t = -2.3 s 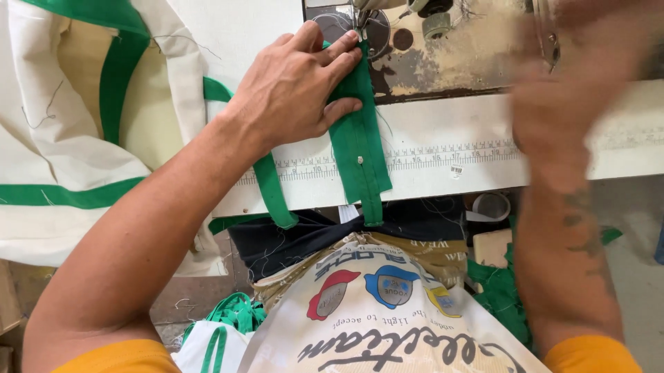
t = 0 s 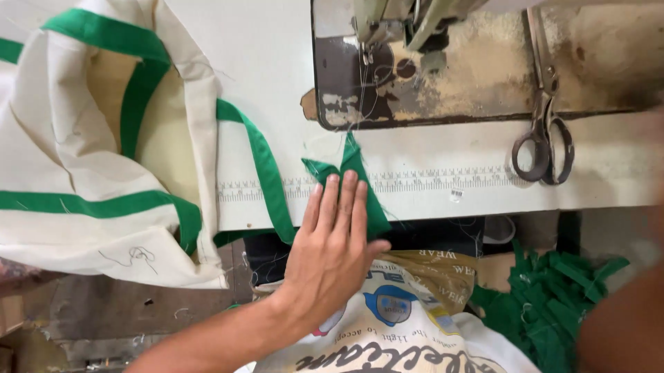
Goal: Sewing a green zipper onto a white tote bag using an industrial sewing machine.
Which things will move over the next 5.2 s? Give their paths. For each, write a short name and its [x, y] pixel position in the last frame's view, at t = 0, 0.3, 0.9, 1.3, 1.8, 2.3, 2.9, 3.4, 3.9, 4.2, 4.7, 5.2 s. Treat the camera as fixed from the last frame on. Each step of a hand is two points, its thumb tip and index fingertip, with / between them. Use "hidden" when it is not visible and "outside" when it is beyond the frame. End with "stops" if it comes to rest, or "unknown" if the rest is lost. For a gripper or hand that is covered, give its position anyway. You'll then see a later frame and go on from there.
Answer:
green zipper strip: [353, 171] [352, 176] [348, 172] [349, 169] [340, 178] [344, 177] [350, 188] [345, 195] [343, 205] [349, 217] [315, 143] [354, 195]
large metal scissors: [544, 104] [544, 104] [430, 259] [437, 214] [529, 267] [535, 237] [538, 232] [473, 278] [496, 233] [573, 217] [570, 96] hidden
left hand: [391, 247]/[365, 183] [390, 224]/[365, 180] [391, 223]/[361, 179] [380, 218]/[354, 173] [333, 228]/[353, 201] [335, 226]/[353, 202] [340, 245]/[367, 212] [335, 245]/[363, 218] [332, 242]/[359, 225] [338, 236]/[341, 237] [377, 234]/[355, 165] [343, 201]/[342, 179]
right hand: [578, 156]/[613, 112] [526, 182]/[570, 126] [493, 312]/[455, 258] [448, 281]/[452, 224] [607, 324]/[546, 261] [605, 289]/[539, 233] [565, 238]/[588, 303] [559, 357]/[512, 290] [542, 269]/[527, 211] [624, 222]/[577, 208] [604, 171]/[586, 184] unknown

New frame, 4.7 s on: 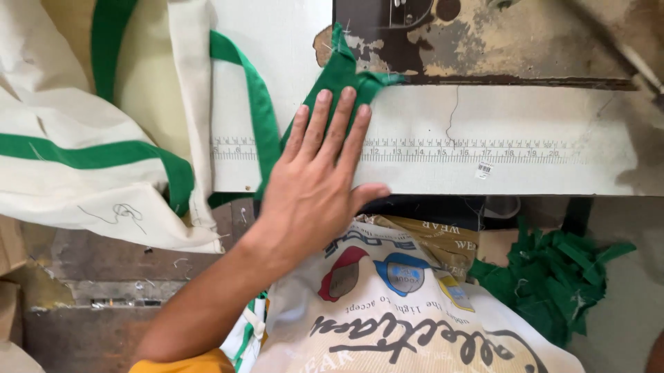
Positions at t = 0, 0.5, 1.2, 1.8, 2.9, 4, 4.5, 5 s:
green zipper strip: [334, 88] [381, 155] [142, 199] [137, 175] [301, 204] [217, 87] [231, 65] [254, 76]
white tote bag with green handles: [104, 124] [104, 124] [104, 124] [104, 124] [196, 83] [251, 117] [254, 114] [264, 127]
left hand: [397, 201]/[379, 119] [366, 160]/[368, 133] [80, 107]/[37, 48] [91, 74]/[94, 51] [249, 155]/[250, 145] outside outside outside

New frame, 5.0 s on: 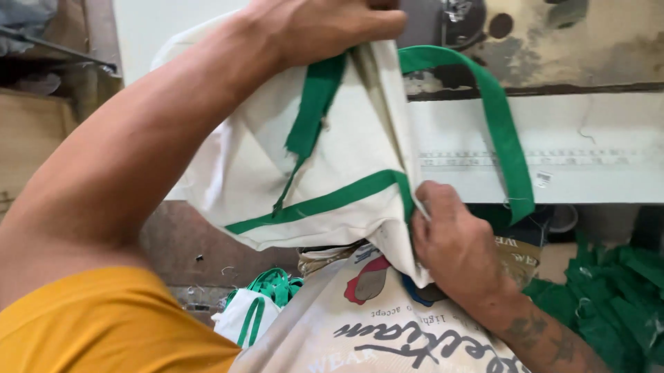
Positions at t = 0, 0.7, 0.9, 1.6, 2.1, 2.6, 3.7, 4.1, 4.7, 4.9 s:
green zipper strip: [313, 109] [323, 155] [321, 150] [224, 221] [287, 171] [291, 159] [328, 175] [336, 163] [383, 180] [384, 180]
white tote bag with green handles: [316, 150] [313, 149] [311, 153] [295, 170] [301, 137] [279, 131] [320, 146] [312, 142] [312, 138] [308, 137]
left hand: [398, 27]/[368, 32] [393, 63]/[398, 51] [396, 69]/[383, 63] [310, 112]/[332, 84] [366, 79]/[379, 70] [355, 85]/[361, 76] [409, 119]/[407, 82] [396, 106]/[415, 73] [393, 123]/[399, 59] [404, 129]/[383, 113]
right hand: [420, 208]/[425, 196] [412, 250]/[397, 217] [409, 169]/[408, 146] [369, 150]/[365, 96] [367, 175]/[400, 139] [382, 209]/[383, 216] [430, 257]/[447, 252] [393, 168]/[399, 108] [397, 162]/[400, 105] [398, 162]/[403, 103]

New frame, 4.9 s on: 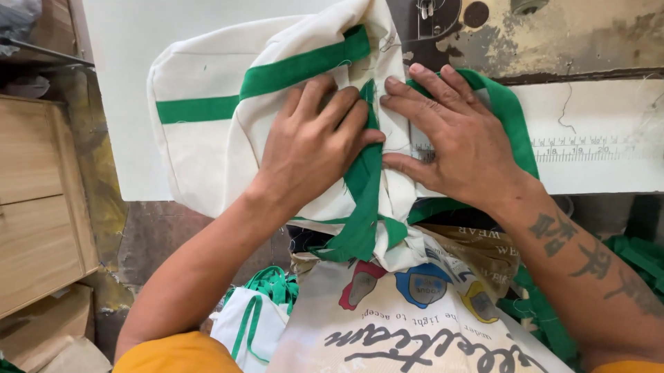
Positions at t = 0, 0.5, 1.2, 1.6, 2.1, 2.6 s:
green zipper strip: [364, 176] [366, 183] [364, 187] [364, 192] [362, 194] [367, 203]
left hand: [382, 123]/[360, 107] [380, 145]/[370, 113] [373, 153]/[374, 119] [375, 154]/[372, 121] [376, 156]/[374, 118] [379, 145]/[378, 112]
right hand: [380, 157]/[383, 96] [389, 148]/[388, 88] [374, 145]/[401, 135] [374, 134]/[405, 135] [404, 127]/[415, 135] [387, 132]/[387, 104]

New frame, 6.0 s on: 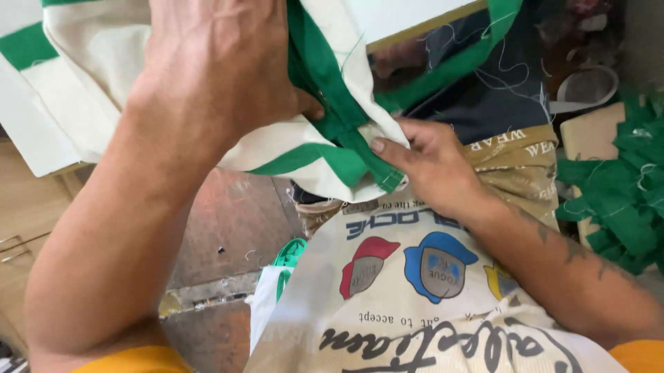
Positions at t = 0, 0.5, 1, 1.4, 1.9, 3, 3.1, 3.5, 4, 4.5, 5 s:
green zipper strip: [324, 88] [322, 90] [323, 84] [312, 48] [299, 30] [317, 54] [313, 52] [278, 20] [279, 18] [274, 7] outside
white tote bag with green handles: [228, 104] [225, 99] [205, 97] [140, 26] [128, 1] [154, 17] [153, 18] [159, 22] outside outside outside
right hand: [371, 147]/[364, 142] [348, 138]/[338, 135] [360, 141]/[355, 142] outside outside [341, 129]/[382, 71] [358, 116]/[386, 97] [379, 147]/[360, 143] outside outside outside

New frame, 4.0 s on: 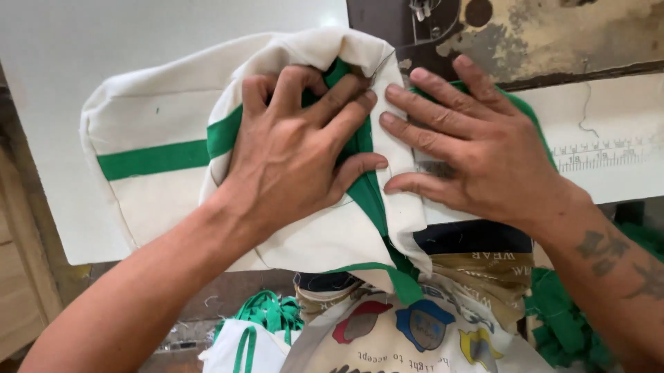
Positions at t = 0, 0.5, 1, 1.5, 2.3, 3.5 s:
green zipper strip: [365, 186] [368, 184] [365, 167] [402, 82] [416, 127] [413, 112]
white tote bag with green handles: [259, 166] [266, 157] [273, 148] [311, 143] [301, 160] [308, 152]
left hand: [389, 151]/[364, 96] [384, 127]/[356, 112] [384, 116]/[373, 47] [425, 37]/outside [411, 33]/[397, 30] [424, 119]/[429, 41]
right hand: [384, 188]/[379, 117] [391, 187]/[377, 120] [390, 177]/[381, 103] [438, 95]/[434, 16] [438, 111]/[425, 45] outside

